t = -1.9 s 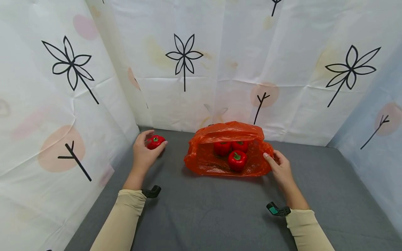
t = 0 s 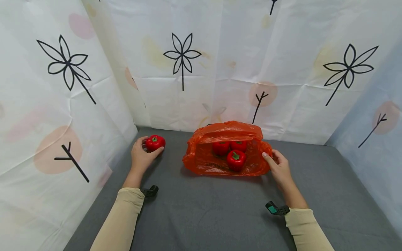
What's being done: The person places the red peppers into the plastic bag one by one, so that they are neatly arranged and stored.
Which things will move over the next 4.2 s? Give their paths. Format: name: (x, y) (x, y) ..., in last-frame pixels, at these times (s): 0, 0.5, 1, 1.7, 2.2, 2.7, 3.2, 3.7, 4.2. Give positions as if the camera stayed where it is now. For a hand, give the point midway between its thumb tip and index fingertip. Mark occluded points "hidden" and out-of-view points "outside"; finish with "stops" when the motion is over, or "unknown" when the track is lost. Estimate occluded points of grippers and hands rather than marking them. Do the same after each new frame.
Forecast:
red bell pepper: (155, 143) (159, 140) (163, 137) (174, 136) (188, 142) (203, 150) (213, 157) (217, 159) (217, 159)
left hand: (153, 142) (157, 139) (161, 137) (172, 137) (186, 143) (203, 152) (213, 159) (217, 161) (219, 159)

